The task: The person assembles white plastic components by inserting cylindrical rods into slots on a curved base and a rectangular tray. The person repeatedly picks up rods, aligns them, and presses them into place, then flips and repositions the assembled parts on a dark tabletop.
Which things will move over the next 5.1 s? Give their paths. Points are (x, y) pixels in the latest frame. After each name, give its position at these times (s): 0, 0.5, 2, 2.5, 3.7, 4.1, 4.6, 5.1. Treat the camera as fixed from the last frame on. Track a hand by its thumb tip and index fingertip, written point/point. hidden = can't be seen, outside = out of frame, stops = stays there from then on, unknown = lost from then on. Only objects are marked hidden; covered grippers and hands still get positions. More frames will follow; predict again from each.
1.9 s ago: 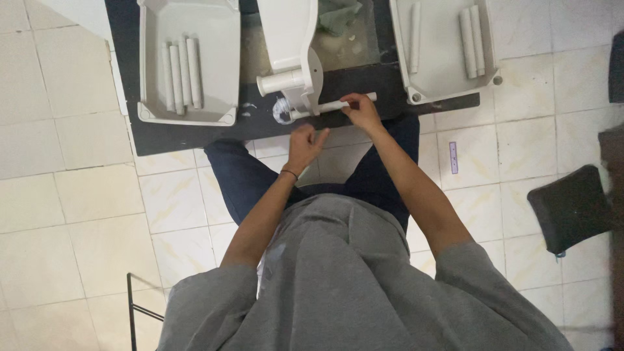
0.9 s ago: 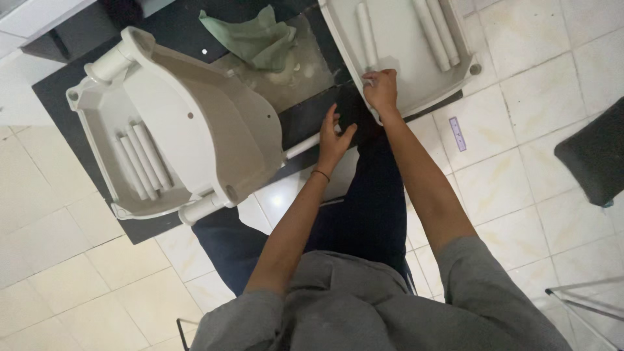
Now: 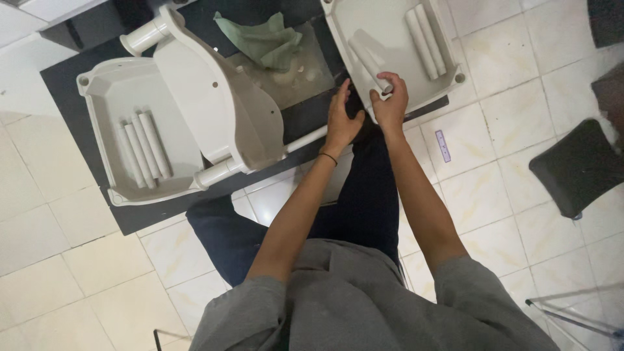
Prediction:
white plastic tray with feet: (220, 96) (220, 96) (230, 90) (232, 90) (230, 78) (234, 74) stops
white plastic rod: (310, 138) (310, 138) (310, 126) (305, 129) (301, 130) (298, 130) (295, 134) (303, 128)
white plastic rod: (370, 66) (345, 130) (302, 104) (305, 106) (307, 116) (311, 120) (315, 128) (309, 118)
left hand: (364, 113)/(348, 79) (348, 123)/(348, 106) (242, 103)/(192, 83) (245, 104)/(191, 83) (230, 104)/(187, 83) (241, 117)/(205, 87) stops
right hand: (373, 92)/(380, 77) (344, 131)/(348, 101) (298, 110)/(298, 100) (303, 116)/(304, 104) (295, 124)/(296, 112) (285, 134)/(290, 123) (287, 140)/(291, 127) (289, 133)/(289, 121)

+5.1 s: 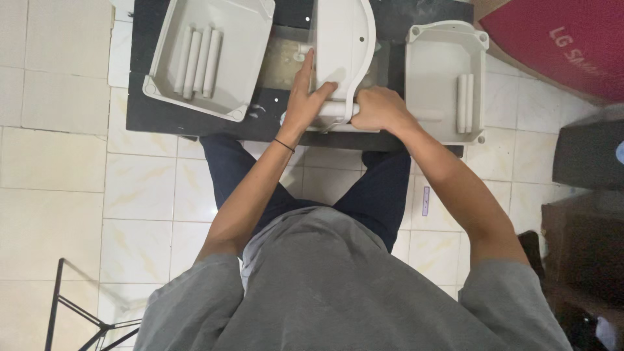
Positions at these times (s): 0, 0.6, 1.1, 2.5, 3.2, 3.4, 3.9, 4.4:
white plastic tray with feet: (341, 57) (345, 61) (336, 62) (329, 65) stops
white plastic rod: (462, 103) (462, 103) (462, 103) (462, 103) (462, 103) (462, 103) (456, 115) (437, 131)
left hand: (334, 88)/(311, 51) (333, 90)/(307, 52) (328, 80)/(306, 53) (403, 151)/(413, 121) (417, 163)/(419, 125) (418, 153)/(419, 118) (410, 142)/(407, 112) (412, 147)/(406, 118)
right hand: (359, 120)/(361, 112) (355, 121)/(362, 111) (361, 112)/(362, 105) (405, 145)/(433, 118) (418, 167)/(440, 153) (423, 159)/(443, 147) (425, 152)/(438, 137) (420, 153)/(423, 136)

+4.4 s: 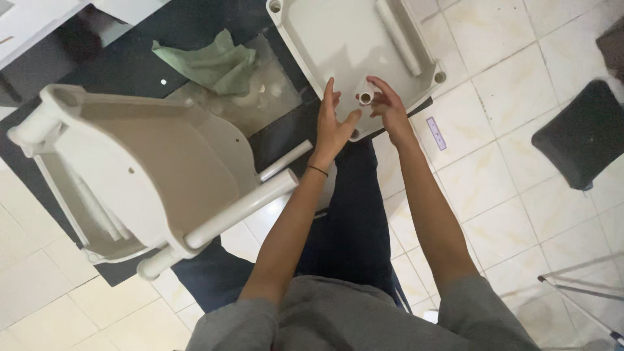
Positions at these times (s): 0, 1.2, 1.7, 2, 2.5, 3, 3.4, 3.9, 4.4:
white plastic tray with feet: (151, 171) (145, 82) (190, 97) (179, 107) (217, 136) (235, 174) (233, 184) (232, 181) (238, 180)
white plastic rod: (286, 161) (266, 141) (283, 163) (251, 97) (253, 136) (268, 172) (263, 174) (260, 172) (255, 181)
white plastic rod: (242, 209) (236, 107) (292, 146) (299, 156) (337, 191) (316, 263) (321, 269) (323, 265) (325, 267)
white plastic rod: (367, 98) (252, 126) (215, 115) (217, 152) (270, 230) (295, 288) (289, 279) (292, 269) (298, 268)
left hand: (358, 113)/(330, 80) (96, 17)/outside (157, 63)/(91, 52) (114, 92)/(45, 69) (145, 188)/(142, 210) (216, 227)/(206, 236) (203, 225)/(206, 233) (197, 228)/(205, 231) (213, 223)/(219, 224)
right hand: (375, 108)/(369, 81) (219, 82)/(196, 56) (197, 97)/(174, 74) (205, 131)/(177, 98) (267, 188)/(256, 168) (292, 240)/(284, 222) (304, 219)/(285, 201) (295, 203)/(286, 203) (301, 215)/(288, 201)

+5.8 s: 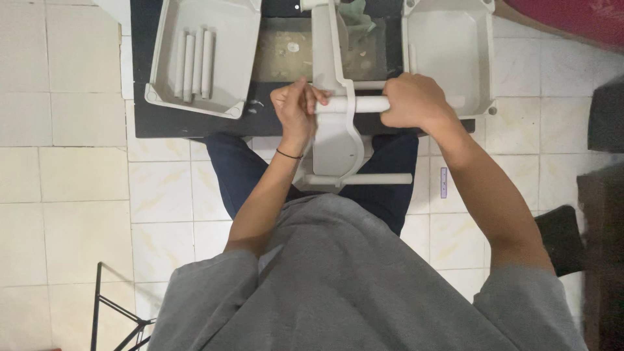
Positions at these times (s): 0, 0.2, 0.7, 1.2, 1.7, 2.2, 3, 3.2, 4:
white plastic tray with feet: (331, 93) (327, 87) (321, 86) (316, 82) (313, 77) (306, 80) (305, 73) (305, 76) (315, 66)
white plastic rod: (369, 85) (359, 74) (353, 66) (353, 70) (350, 63) (349, 60) (348, 45) (348, 47) (353, 45)
white plastic rod: (377, 178) (368, 171) (366, 164) (368, 169) (362, 162) (362, 163) (358, 152) (363, 151) (353, 153)
white plastic rod: (408, 103) (400, 104) (398, 109) (400, 110) (392, 118) (393, 118) (386, 124) (387, 123) (375, 135)
left hand: (301, 77)/(309, 106) (296, 79)/(306, 105) (304, 93)/(309, 114) (307, 92)/(312, 116) (299, 97)/(310, 115) (304, 102)/(311, 124) (300, 110)/(307, 130) (303, 108)/(309, 130) (294, 112)/(296, 126)
right hand: (392, 114)/(392, 108) (380, 115)/(386, 105) (382, 123)/(383, 116) (380, 122)/(382, 113) (370, 127)/(371, 113) (376, 128)/(379, 121) (364, 134)/(370, 125) (371, 134)/(374, 126) (354, 142)/(355, 134)

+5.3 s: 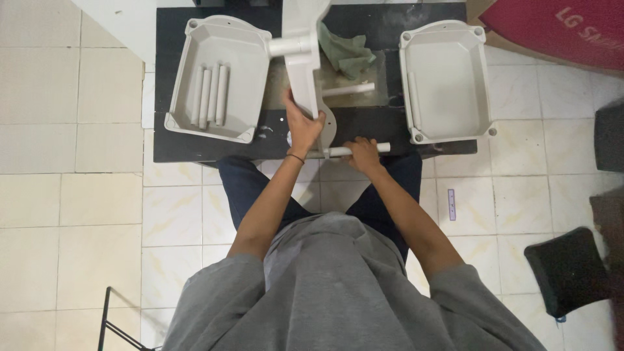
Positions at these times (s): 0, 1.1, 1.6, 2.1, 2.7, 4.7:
white plastic tray with feet: (307, 68) (323, 81) (318, 87) (318, 87) (318, 87) (327, 109)
white plastic rod: (348, 90) (363, 75) (352, 87) (352, 87) (352, 87) (363, 87)
white plastic rod: (360, 149) (360, 148) (351, 159) (340, 169) (340, 169) (356, 154)
white plastic rod: (414, 99) (414, 99) (414, 99) (411, 110) (424, 107) (376, 128)
left hand: (321, 110)/(290, 83) (330, 152)/(302, 139) (380, 171)/(374, 157) (389, 159)/(380, 143) (387, 151)/(379, 136) (333, 86)/(325, 79)
right hand: (346, 159)/(343, 147) (365, 156)/(365, 137) (395, 151)/(401, 136) (403, 151)/(402, 141) (420, 146)/(418, 132) (353, 136)/(346, 121)

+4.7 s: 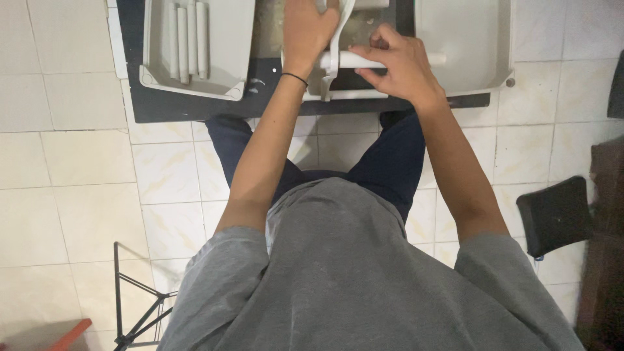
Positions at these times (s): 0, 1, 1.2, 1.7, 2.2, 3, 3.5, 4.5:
white plastic tray with feet: (327, 34) (323, 9) (323, 10) (324, 2) outside outside outside outside
white plastic rod: (371, 4) (366, 0) outside outside outside outside outside outside
white plastic rod: (359, 95) (357, 91) (358, 89) (357, 88) stops
white plastic rod: (392, 59) (394, 51) (393, 49) (394, 51) (394, 42) stops
left hand: (334, 0)/outside (312, 26)/outside (313, 24)/outside (312, 27)/outside (316, 16)/outside (328, 21)/outside (325, 16)/outside (331, 19)/outside
right hand: (358, 71)/(350, 51) (366, 72)/(383, 69) (375, 65)/(378, 56) (373, 70)/(378, 61) (368, 65)/(376, 57) (371, 59)/(375, 48) (373, 56)/(378, 47) (380, 59)/(382, 54)

